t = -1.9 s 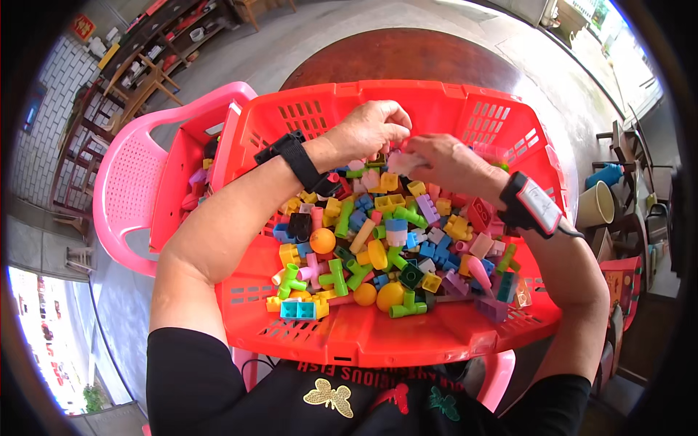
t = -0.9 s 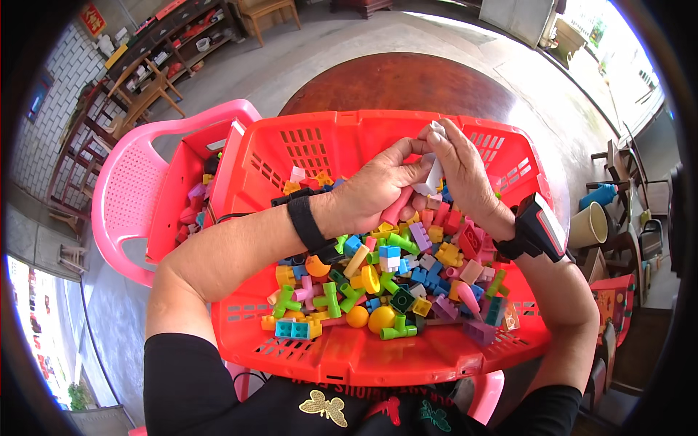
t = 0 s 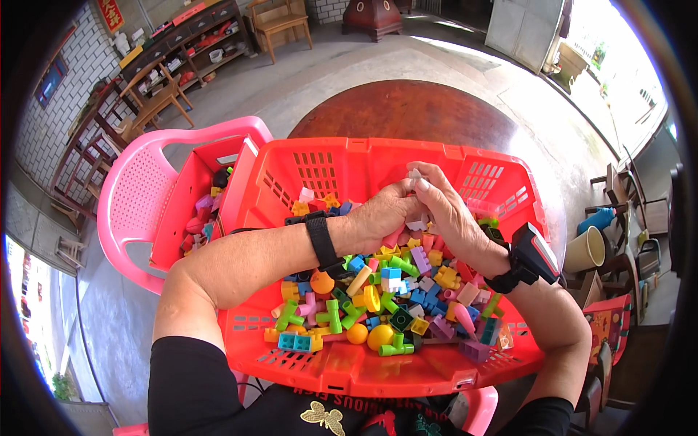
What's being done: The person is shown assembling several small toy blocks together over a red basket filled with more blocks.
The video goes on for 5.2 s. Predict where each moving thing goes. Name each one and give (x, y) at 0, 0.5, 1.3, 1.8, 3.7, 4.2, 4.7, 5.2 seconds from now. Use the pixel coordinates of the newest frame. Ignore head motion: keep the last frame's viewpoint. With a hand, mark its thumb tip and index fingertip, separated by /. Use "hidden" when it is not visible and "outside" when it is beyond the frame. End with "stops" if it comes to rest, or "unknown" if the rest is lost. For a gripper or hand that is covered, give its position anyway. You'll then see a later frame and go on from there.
pink tube toy piece: (394, 235) (387, 217) (387, 218) hidden hidden hidden hidden hidden
left hand: (431, 195)/(438, 199) (422, 172)/(427, 178) (410, 176)/(415, 175) (406, 176)/(414, 178) (426, 217)/(425, 187) (427, 210)/(428, 179) (423, 204)/(425, 179) (414, 208)/(415, 191)
right hand: (422, 180)/(412, 176) (429, 192)/(421, 161) (423, 192)/(427, 176) (419, 205)/(417, 186) (427, 189)/(427, 175) (427, 190)/(428, 177) (431, 181)/(433, 169) (428, 185)/(432, 171)

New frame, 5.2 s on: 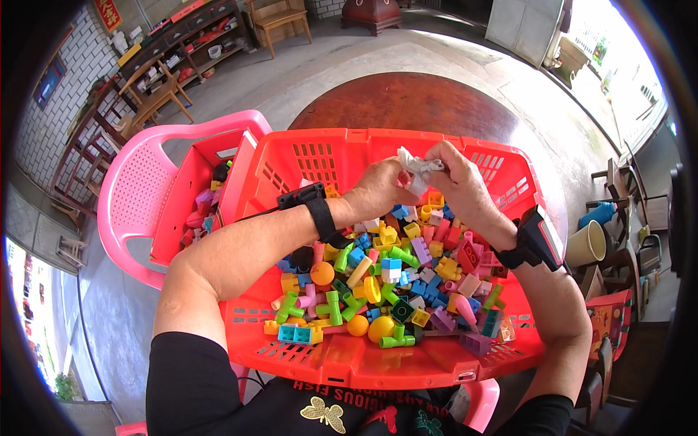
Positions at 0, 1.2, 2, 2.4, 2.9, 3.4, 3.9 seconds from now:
pink tube toy piece: hidden (407, 208) (390, 202) stops
left hand: (412, 198)/(413, 182) (429, 178)/(432, 176) (413, 158)/(428, 169) (415, 164)/(429, 176) (406, 159)/(422, 172) (403, 152)/(420, 169) (408, 157)/(427, 178)

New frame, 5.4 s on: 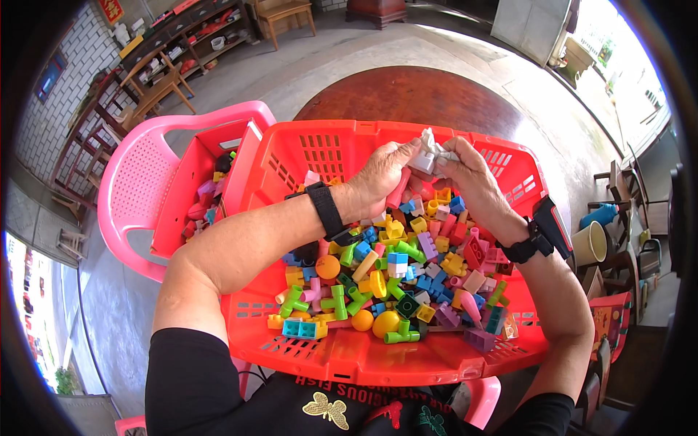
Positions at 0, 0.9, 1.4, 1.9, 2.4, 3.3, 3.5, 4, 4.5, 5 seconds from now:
white toy block: (422, 162) (429, 177) (416, 162) (420, 168) (425, 175) (433, 119) (368, 55) (185, 172) (195, 188) (208, 207)
pink tube toy piece: (398, 189) (398, 199) (396, 192) (398, 199) (398, 205) (418, 188) stops
left hand: (420, 138)/(427, 162) (430, 161)/(429, 163) (418, 145)/(426, 161) (425, 158)/(431, 172) (432, 170)/(437, 174) (431, 132)/(429, 123) (372, 68)/(369, 62) (190, 177)/(182, 166) (322, 147)/(327, 130) (375, 199)/(388, 178)
right hand: (440, 162)/(437, 158) (438, 163)/(438, 157) (437, 159)/(439, 153) (440, 155)/(442, 152) (443, 158)/(443, 155) (442, 210)/(439, 200) (442, 210)/(435, 201) (440, 207)/(437, 200) (441, 209)/(438, 201) (435, 210)/(431, 198)

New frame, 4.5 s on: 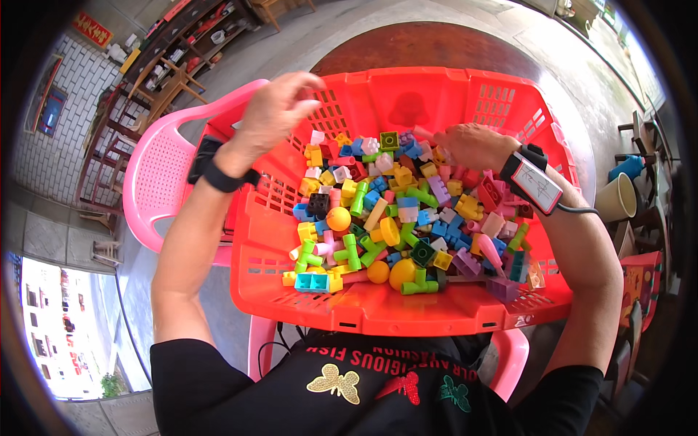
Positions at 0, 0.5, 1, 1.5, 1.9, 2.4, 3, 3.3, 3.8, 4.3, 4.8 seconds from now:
white toy block: (209, 169) (222, 183) stops
olive green square block: (388, 141) (391, 141) (400, 117) (423, 123) (414, 114) (413, 113) (412, 112) (414, 118) (416, 129) (418, 139) (414, 129)
left hand: (314, 105)/(317, 89) (381, 151)/(393, 129) (404, 128)/(400, 112) (433, 131)/(428, 110) (428, 138)/(427, 122) (433, 137)/(432, 121) (424, 141)/(416, 106) (426, 145)/(417, 112) (430, 153)/(421, 121) (429, 153)/(425, 127) (427, 145)/(419, 93)
right hand: (450, 153)/(447, 147) (443, 154)/(438, 143) (431, 113)/(433, 102) (426, 106)/(431, 99) (424, 119)/(428, 110) (428, 114)/(429, 106) (421, 118)/(423, 113) (420, 122)/(423, 110) (423, 124)/(421, 112) (422, 122)/(424, 111) (422, 112)/(423, 101)

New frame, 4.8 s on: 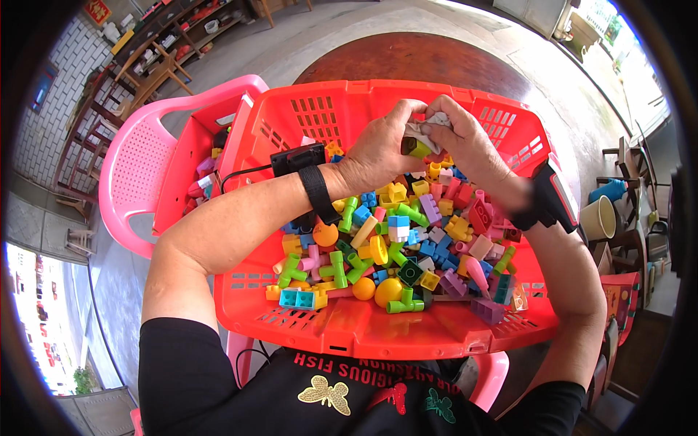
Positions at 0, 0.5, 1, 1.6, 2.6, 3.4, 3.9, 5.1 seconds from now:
crumpled white wipe: (429, 129) (428, 130) (418, 141) (427, 137) (425, 139) (427, 138) (427, 142) (420, 113)
olive green square block: (416, 147) (416, 148) (416, 152) (415, 156) (417, 156) (418, 156) (415, 159) (416, 130)
left hand: (426, 164)/(425, 111) (429, 168)/(426, 109) (427, 175)/(427, 147) (423, 173)/(425, 126) (427, 179)/(426, 132) (431, 178)/(431, 113) (426, 178)/(434, 112) (439, 146)/(425, 101)
right hand: (425, 130)/(427, 118) (424, 134)/(425, 123) (416, 145)/(419, 130) (421, 136)/(425, 131) (418, 138)/(422, 130) (420, 137)/(419, 133) (416, 139)/(421, 134) (431, 114)/(417, 123)

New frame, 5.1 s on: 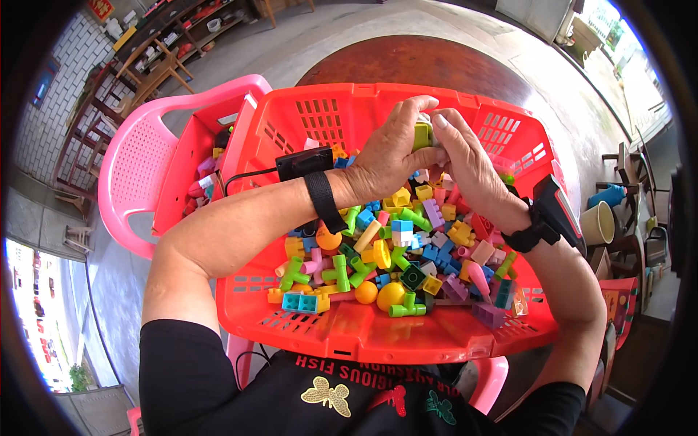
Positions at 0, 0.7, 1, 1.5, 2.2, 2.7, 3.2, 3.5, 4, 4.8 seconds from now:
crumpled white wipe: (426, 119) (436, 129) (441, 118) (432, 131) (446, 116) (439, 121) (444, 117) (436, 115) (442, 110) (438, 128)
olive green square block: (422, 135) (419, 118) (433, 138) (410, 108) (424, 120) (423, 110) (424, 117) (418, 110) (428, 131) (424, 113)
left hand: (445, 152)/(431, 107) (434, 131)/(432, 97) (446, 160)/(448, 105) (428, 128)/(420, 96) (441, 144)/(434, 108) (435, 127)/(434, 101) (438, 139)/(430, 104) (430, 118)/(421, 103) (441, 154)/(434, 118) (437, 126)/(423, 109)
right hand: (438, 120)/(423, 128) (432, 137)/(421, 125) (437, 131)/(428, 123) (434, 135)/(427, 135) (443, 121)/(435, 124) (443, 118)/(430, 118) (441, 122)/(432, 124) (438, 124)/(433, 119) (442, 125)/(435, 116) (435, 134)/(433, 131)

